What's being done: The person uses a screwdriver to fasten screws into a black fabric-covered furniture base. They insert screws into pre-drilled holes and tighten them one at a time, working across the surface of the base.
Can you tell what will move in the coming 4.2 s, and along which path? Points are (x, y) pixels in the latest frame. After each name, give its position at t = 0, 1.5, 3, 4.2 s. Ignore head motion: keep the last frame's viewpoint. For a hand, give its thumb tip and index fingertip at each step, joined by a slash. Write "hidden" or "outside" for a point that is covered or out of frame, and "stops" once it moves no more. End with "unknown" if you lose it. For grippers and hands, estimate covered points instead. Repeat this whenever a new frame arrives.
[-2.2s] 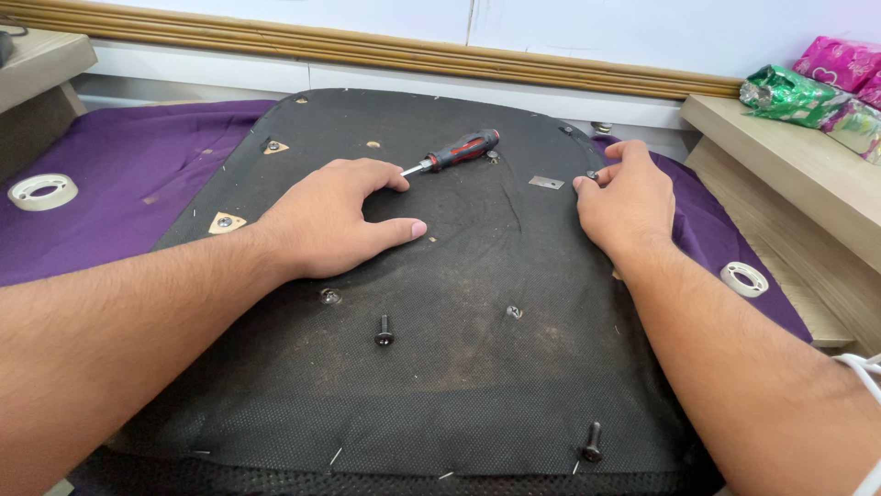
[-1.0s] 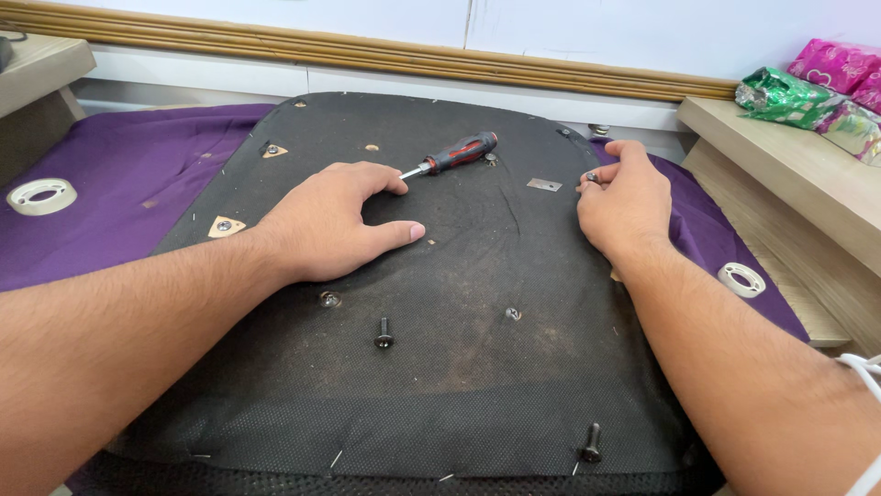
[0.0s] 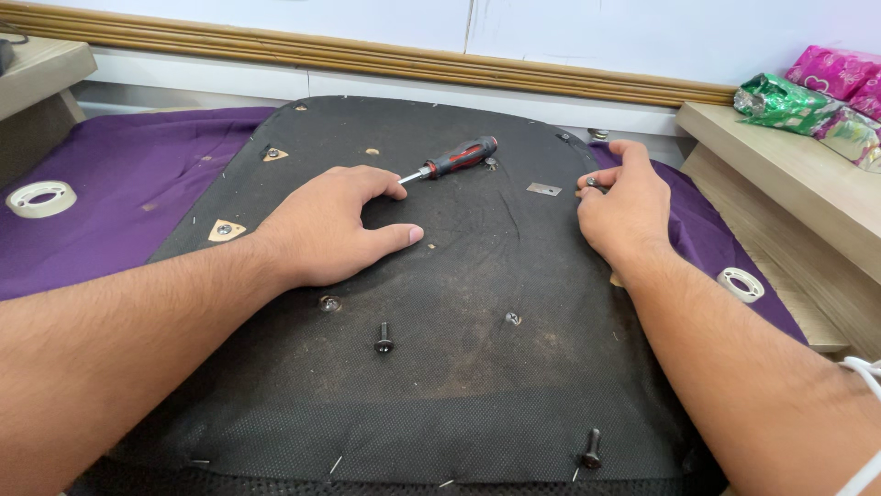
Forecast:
red and black screwdriver: (449, 161) (440, 159) (342, 143) (342, 143)
small rectangular metal plate: (544, 189) (544, 189) hidden (549, 163)
black screw: (592, 183) hidden (389, 182) (386, 189)
left hand: (414, 236)/(396, 194) (409, 232)/(389, 176) (385, 195)/(378, 185) (387, 209)/(371, 200)
right hand: (585, 190)/(613, 148) (581, 168)/(593, 163) (527, 171)/(530, 154) (551, 168)/(552, 152)

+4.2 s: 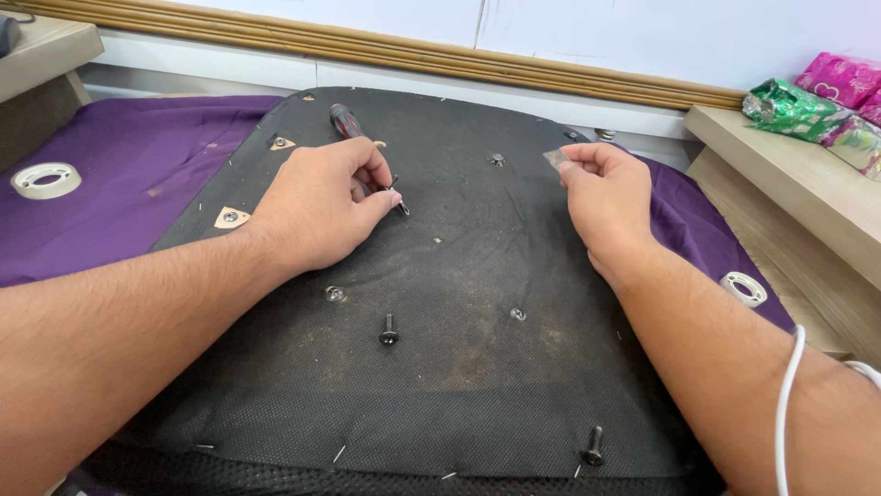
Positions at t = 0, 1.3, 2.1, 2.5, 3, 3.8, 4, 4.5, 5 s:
small rectangular metal plate: (557, 160) (481, 151) (454, 160) (428, 180) (421, 174) (422, 175) (420, 175) (423, 174) (412, 207)
left hand: (394, 200)/(378, 191) (394, 199)/(378, 191) (390, 195)/(377, 185) (399, 195)/(391, 178) (405, 205)/(400, 188) (409, 199)/(400, 181) (408, 201)/(401, 156) (408, 205)/(404, 179) (408, 193)/(397, 188)
right hand: (560, 165)/(561, 149) (489, 151)/(481, 125) (464, 158)/(465, 141) (436, 178)/(439, 158) (439, 173)/(449, 142) (436, 181)/(438, 153) (441, 177)/(440, 153) (442, 179)/(445, 144) (420, 184)/(424, 178)

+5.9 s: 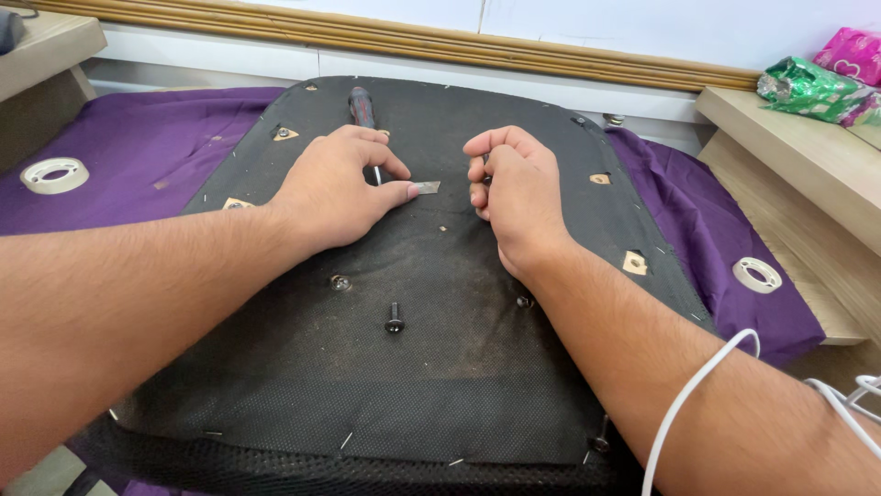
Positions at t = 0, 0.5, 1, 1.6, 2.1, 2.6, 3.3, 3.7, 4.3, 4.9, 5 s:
small rectangular metal plate: (425, 187) (425, 185) (401, 163) (404, 166) (410, 159) (406, 166) (409, 163) (411, 163) (414, 151) (404, 145) (403, 145)
black screw: (442, 158) (462, 151) (410, 161) (414, 173) (405, 167) (408, 170) (402, 170) (408, 168) (415, 163) stops
left hand: (410, 191)/(399, 181) (410, 194)/(400, 188) (390, 169)/(383, 143) (395, 172)/(389, 147) (394, 175)/(394, 151) (402, 178)/(400, 161) (396, 176)/(395, 163) (397, 175)/(394, 163) (401, 164)/(398, 153) (409, 155)/(409, 156) (408, 154)/(408, 159)
right hand: (492, 162)/(471, 151) (466, 160)/(465, 133) (423, 166)/(426, 158) (410, 186)/(411, 171) (412, 180)/(419, 171) (411, 175)/(418, 173) (411, 169)/(427, 187) (411, 176)/(427, 190) (426, 170)/(433, 174) (419, 178)/(422, 166) (419, 177)/(422, 168)

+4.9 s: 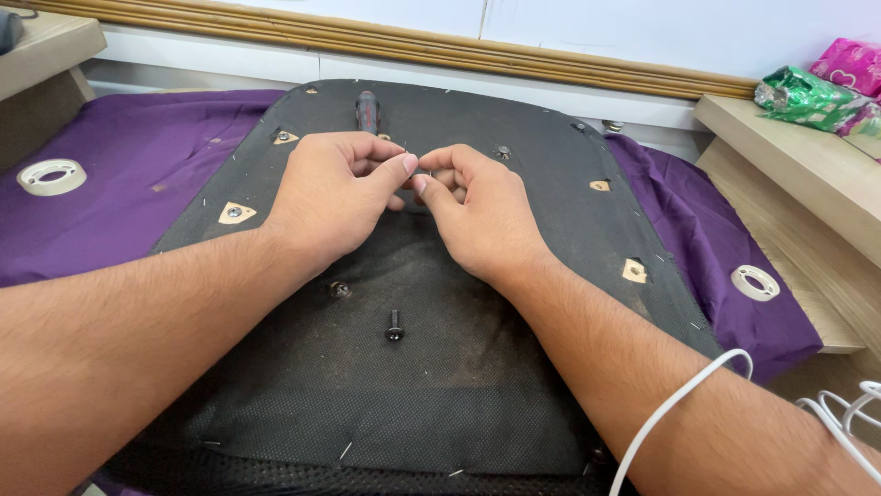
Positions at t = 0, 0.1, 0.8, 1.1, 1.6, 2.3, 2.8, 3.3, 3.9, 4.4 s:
small rectangular metal plate: (406, 152) (405, 152) (409, 156) (408, 156) (405, 151) (406, 157) (414, 162) (414, 163) (417, 176) (428, 179)
black screw: (421, 172) (420, 172) hidden hidden hidden (418, 178) (419, 172) (422, 168) (426, 179) (438, 181)
left hand: (410, 162)/(411, 162) (409, 161)/(410, 165) (405, 170)/(408, 165) (407, 172)/(409, 162) (404, 166)/(405, 160) (406, 176)/(408, 162) (414, 184)/(412, 158) (416, 184)/(399, 173) (403, 197)/(400, 189) (405, 214)/(405, 197)
right hand: (420, 184)/(423, 173) (420, 183)/(423, 174) (418, 180)/(414, 180) (415, 180)/(412, 185) (422, 167)/(415, 196) (429, 168)/(431, 212) (430, 166)/(435, 208) (430, 180)/(422, 189) (432, 193)/(440, 183) (442, 195)/(448, 186)

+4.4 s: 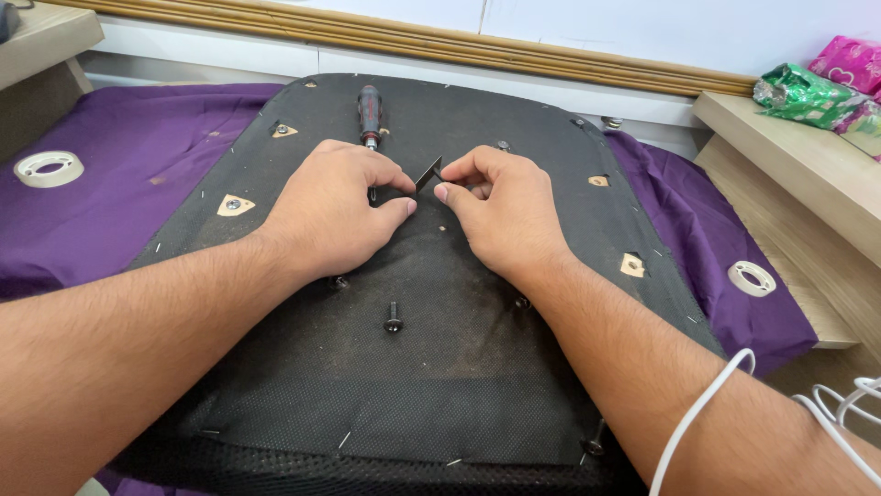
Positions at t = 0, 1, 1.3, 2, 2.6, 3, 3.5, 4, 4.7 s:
red and black screwdriver: (370, 125) (403, 136) (395, 129) (433, 140) (462, 152) (479, 143) (467, 139) (452, 145) (440, 146)
small rectangular metal plate: (428, 174) (420, 174) (418, 175) (427, 167) (429, 167) (430, 166) (431, 160) (421, 147) (403, 147)
black screw: (438, 175) (430, 174) (427, 175) hidden hidden (441, 177) (439, 176) (433, 159) (414, 161)
left hand: (405, 209)/(405, 191) (356, 183)/(344, 151) (364, 155)/(356, 162) (397, 184)/(405, 176) (435, 223)/(452, 186) (408, 196)/(406, 179) (419, 171)/(413, 166) (404, 165)/(403, 165) (397, 162)/(392, 160)
right hand: (442, 190)/(448, 181) (435, 190)/(438, 178) (434, 190)/(439, 178) (444, 177)/(447, 173) (449, 171)/(471, 145) (487, 158)/(491, 161) (469, 158)/(479, 173) (459, 179)/(469, 154) (453, 192)/(460, 153)

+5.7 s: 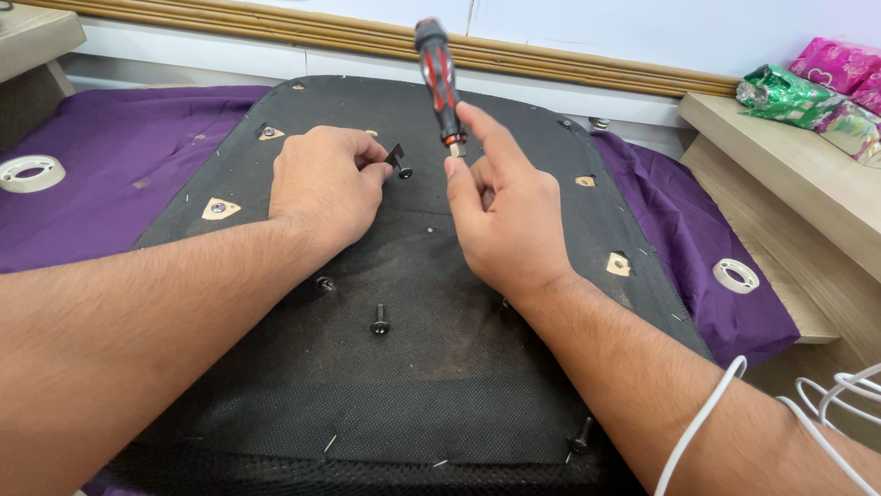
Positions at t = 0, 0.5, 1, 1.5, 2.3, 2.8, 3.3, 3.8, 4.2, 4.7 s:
red and black screwdriver: (445, 106) (453, 93) (417, 152) (430, 123) (412, 143) (433, 120) (437, 115) (417, 149) (400, 156) (458, 139)
right hand: (450, 173)/(463, 113) (455, 171)/(466, 116) (435, 188)/(436, 139) (444, 181)/(450, 131) (431, 194)/(430, 147) (444, 182)/(453, 134) (444, 183)/(450, 135) (430, 195)/(433, 150) (421, 204)/(420, 155) (468, 170)/(470, 141)

